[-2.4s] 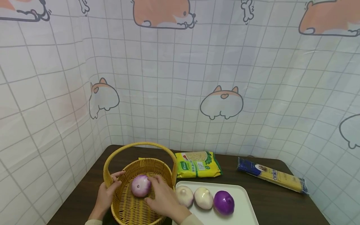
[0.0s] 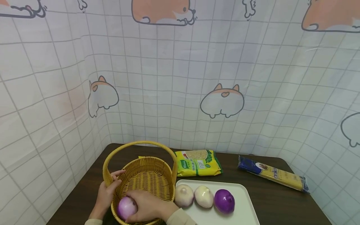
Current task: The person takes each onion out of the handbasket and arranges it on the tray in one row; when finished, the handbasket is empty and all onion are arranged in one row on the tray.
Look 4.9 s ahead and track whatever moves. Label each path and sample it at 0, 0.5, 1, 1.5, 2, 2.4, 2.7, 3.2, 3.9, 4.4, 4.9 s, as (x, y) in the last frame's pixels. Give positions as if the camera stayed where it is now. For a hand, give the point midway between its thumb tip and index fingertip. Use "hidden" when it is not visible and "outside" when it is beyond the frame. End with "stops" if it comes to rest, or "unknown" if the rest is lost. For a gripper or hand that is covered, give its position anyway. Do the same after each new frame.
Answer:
purple onion: (128, 208) (129, 209) (138, 201) (149, 198) (163, 195) (169, 195) (173, 195) (178, 197) (205, 189) (228, 189) (244, 189)
right hand: (127, 203) (130, 203) (136, 197) (147, 193) (160, 190) (167, 191) (171, 190) (176, 192) (203, 185) (226, 183) (242, 184)

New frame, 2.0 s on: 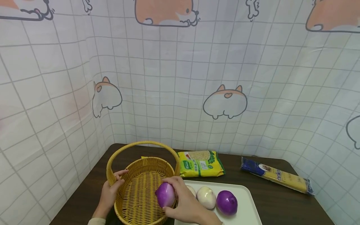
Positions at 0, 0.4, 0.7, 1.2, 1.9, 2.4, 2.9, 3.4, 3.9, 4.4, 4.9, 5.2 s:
purple onion: (166, 195) (172, 195) (176, 195) (181, 197) (208, 190) (231, 190) (247, 191) (251, 197) (252, 201) (250, 204) stops
right hand: (163, 190) (170, 191) (174, 191) (178, 192) (205, 185) (229, 184) (245, 185) (247, 191) (247, 195) (245, 198) stops

